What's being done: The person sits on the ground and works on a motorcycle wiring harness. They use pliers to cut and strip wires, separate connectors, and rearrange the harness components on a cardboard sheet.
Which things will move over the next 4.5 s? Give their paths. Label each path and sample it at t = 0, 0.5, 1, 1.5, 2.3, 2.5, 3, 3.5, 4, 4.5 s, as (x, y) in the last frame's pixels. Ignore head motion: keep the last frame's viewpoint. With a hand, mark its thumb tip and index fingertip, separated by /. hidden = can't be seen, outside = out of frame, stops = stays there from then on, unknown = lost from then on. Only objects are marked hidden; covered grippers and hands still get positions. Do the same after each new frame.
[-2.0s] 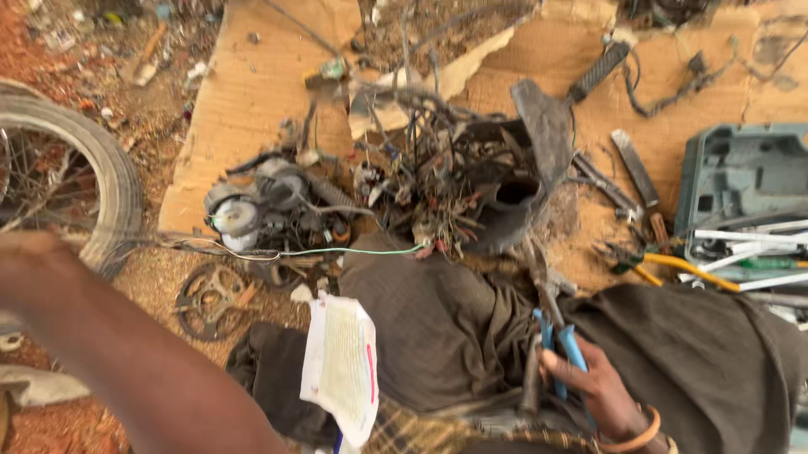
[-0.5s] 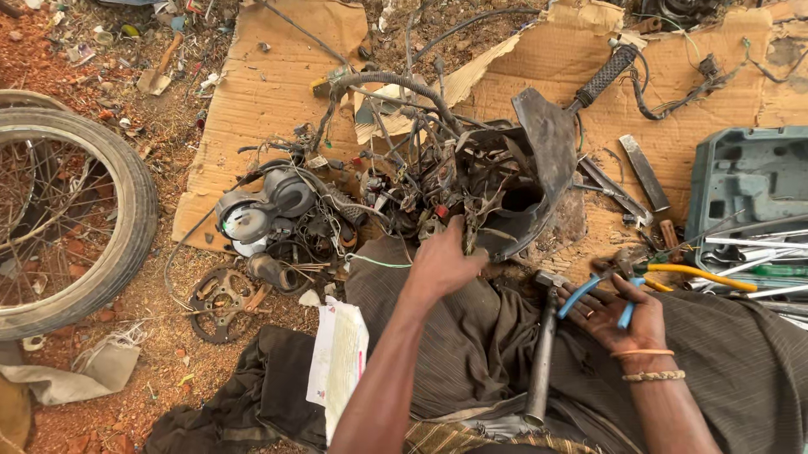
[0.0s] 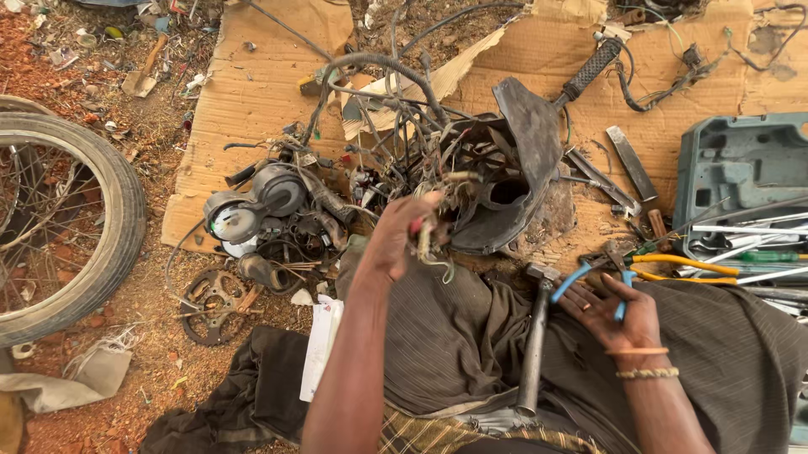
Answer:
blue-handled cutting pliers: (606, 271) (605, 270) (670, 293) (635, 324) (467, 279) (456, 279) (483, 294) (507, 310) (410, 270) (414, 276)
tangled wiring harness: (410, 151) (407, 149) (401, 150) (432, 152) (414, 149) (409, 149) (412, 150) (404, 160) (396, 160) (394, 163)
left hand: (438, 211)/(437, 211) (433, 187)/(421, 208) (439, 192)/(431, 195) (451, 146)/(447, 167) (448, 148)/(443, 167) (448, 150)/(441, 170) (439, 168)/(445, 183) (369, 226)/(351, 220) (345, 231)/(344, 210) (346, 231)/(338, 228)
right hand: (607, 280)/(585, 272) (588, 284)/(584, 268) (587, 316)/(649, 287) (569, 353)/(630, 304) (495, 307)/(519, 247) (488, 301)/(507, 241) (519, 321)/(536, 262) (526, 348)/(557, 289) (477, 282)/(456, 235) (475, 280)/(458, 240)

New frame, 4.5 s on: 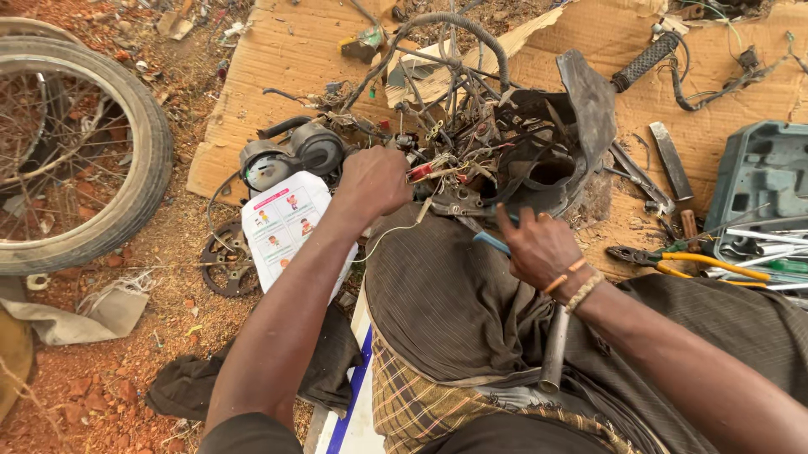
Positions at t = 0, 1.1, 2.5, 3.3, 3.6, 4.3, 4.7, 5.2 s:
blue-handled cutting pliers: (477, 227) (584, 294) (682, 245) (627, 235) stops
printed paper sheet: (293, 233) (293, 233) (405, 355) (398, 262) (403, 284) (428, 346) (452, 329) (452, 329)
tangled wiring harness: (448, 124) (472, 135) (472, 135) (472, 135) (472, 135) (472, 135) (463, 116) (466, 104)
handlebar assembly with dark plastic cowl: (568, 132) (568, 132) (568, 132) (568, 132) (568, 132) (568, 132) (569, 137) (551, 101)
left hand: (397, 183)/(388, 181) outside (505, 441)/(503, 401) (451, 323)/(449, 285) (478, 342)/(488, 310) (509, 412)/(501, 389) (519, 195)/(480, 169) (524, 176)/(491, 152)
right hand: (517, 249)/(503, 207) (621, 345)/(653, 301) (682, 262)/(673, 262) (490, 402)/(472, 388) outside (616, 332)/(610, 319) (538, 166)/(583, 91) (538, 87)/(545, 25)

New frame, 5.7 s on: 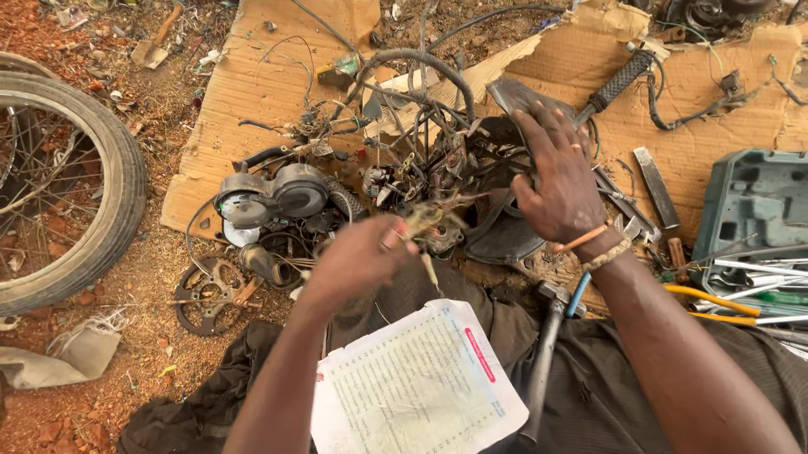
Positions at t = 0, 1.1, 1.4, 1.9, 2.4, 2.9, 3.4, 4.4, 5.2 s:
tangled wiring harness: (432, 158) (452, 145) (459, 141) (453, 99) (459, 97) (453, 99) (453, 84) (459, 78) (446, 77)
handlebar assembly with dark plastic cowl: (528, 164) (532, 179) (537, 170) (539, 172) (529, 174) (520, 177) (519, 174) (524, 180) (524, 180)
left hand: (417, 249)/(402, 241) (460, 99)/(458, 96) (474, 106)/(468, 107) (463, 16)/(457, 22) (490, 87)/(461, 103) (472, 122)/(475, 112) (467, 114)/(478, 96) (489, 68)/(474, 77) (458, 43)/(443, 53)
right hand: (522, 183)/(523, 110) (551, 229)/(567, 177) (556, 218)/(575, 166) (555, 222)/(580, 171) (524, 229)/(580, 173) (446, 213)/(446, 191) (448, 197)/(467, 170) (477, 202)/(474, 158) (455, 104)/(464, 96)

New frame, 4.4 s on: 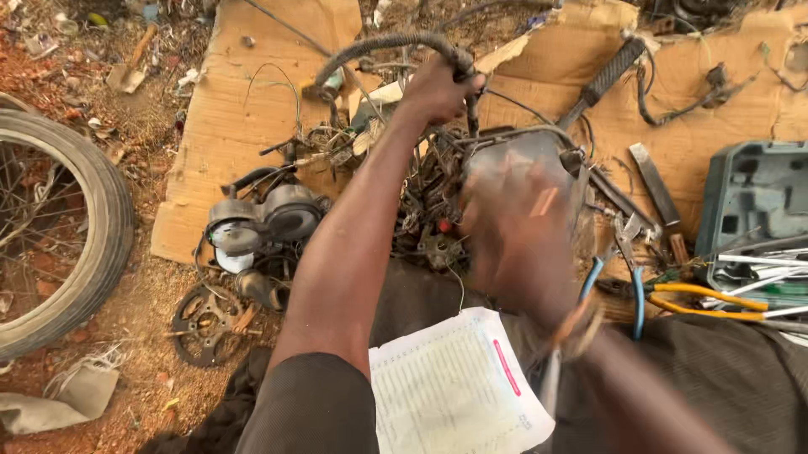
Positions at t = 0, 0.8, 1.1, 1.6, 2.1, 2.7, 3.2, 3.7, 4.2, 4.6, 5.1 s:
blue-handled cutting pliers: (622, 262) (622, 262) (622, 262) (622, 262) (622, 262) (622, 262) (626, 263) (718, 261) (601, 369) (545, 313) (561, 313)
tangled wiring harness: (454, 95) (441, 94) (446, 87) (473, 58) (484, 47) (472, 131) stops
left hand: (485, 84)/(470, 92) (452, 59)/(435, 68) (467, 73)/(450, 94) (467, 76)/(443, 69) (480, 71)/(451, 63) (434, 90)/(438, 84) (484, 225)/(474, 218) (489, 186)/(485, 201) (482, 189)/(477, 209) (467, 223)/(473, 222) (488, 251)/(477, 215)
right hand: (487, 234)/(480, 190) (452, 120)/(460, 110) (444, 118)/(453, 110) (475, 64)/(486, 66) (488, 15)/(497, 13) (683, 166)/(690, 157) (598, 297)/(636, 278) (702, 300)/(749, 280) (608, 432)/(587, 385) (530, 344)/(522, 337) (545, 342)/(531, 340)

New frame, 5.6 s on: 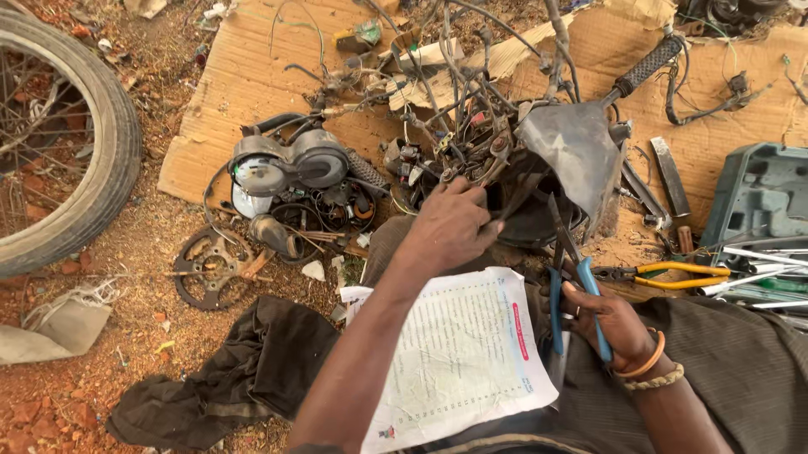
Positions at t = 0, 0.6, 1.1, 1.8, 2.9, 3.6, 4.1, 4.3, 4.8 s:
blue-handled cutting pliers: (569, 275) (583, 287) (657, 284) (595, 267) stops
tangled wiring harness: (524, 88) (524, 88) (524, 88) (524, 88) outside outside outside outside outside
left hand: (498, 234)/(475, 235) (494, 235)/(490, 237) (505, 211)/(485, 178) (520, 219)/(518, 201) (499, 199)/(478, 161) (497, 180)/(474, 144) (500, 182)/(493, 166) (507, 186)/(502, 174) (612, 127)/(598, 104)
right hand: (572, 283)/(552, 274) (587, 300)/(567, 296) (672, 289)/(636, 278) (712, 228)/(723, 217) outside outside (587, 26)/(588, 21) (612, 39)/(613, 33) (764, 132)/(766, 123)

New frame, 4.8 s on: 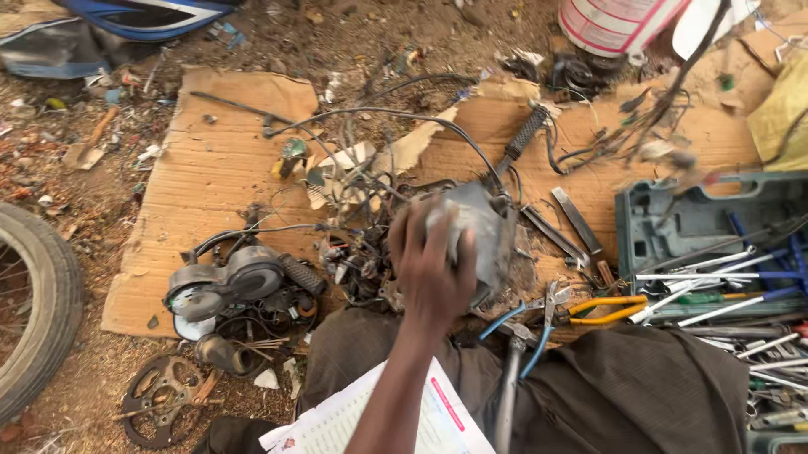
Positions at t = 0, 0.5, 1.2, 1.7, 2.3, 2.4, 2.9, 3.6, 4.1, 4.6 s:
blue-handled cutting pliers: (537, 318) (537, 318) (537, 318) (537, 318) (537, 318) (537, 318) (537, 318) (542, 311) (650, 328) (482, 352)
tangled wiring harness: (675, 88) (649, 76) (672, 90) (600, 114) stops
handlebar assembly with dark plastic cowl: (470, 246) (481, 231) (475, 239) (461, 238) (462, 229) (463, 230) (468, 229) (472, 239) stops
small black wired connector: hidden hidden hidden (341, 251) (366, 272) (381, 283) (408, 297) (401, 295) (363, 287) (362, 296)
left hand: (465, 230)/(451, 211) (495, 206)/(475, 180) (482, 226)/(469, 213) (373, 236)/(344, 244) (384, 273)/(360, 263) (401, 283)/(369, 266) (424, 291)/(397, 272) (402, 299)/(400, 283) (362, 301)/(372, 300) (365, 303)/(378, 317)
right hand: (615, 189)/(615, 180) (630, 159)/(632, 151) (519, 400)/(495, 372) (426, 260)/(443, 197) (431, 246)/(433, 194) (432, 248)/(435, 191) (432, 245)/(441, 188) (530, 336)/(556, 311) (629, 355)/(647, 326) (486, 403)/(480, 383)

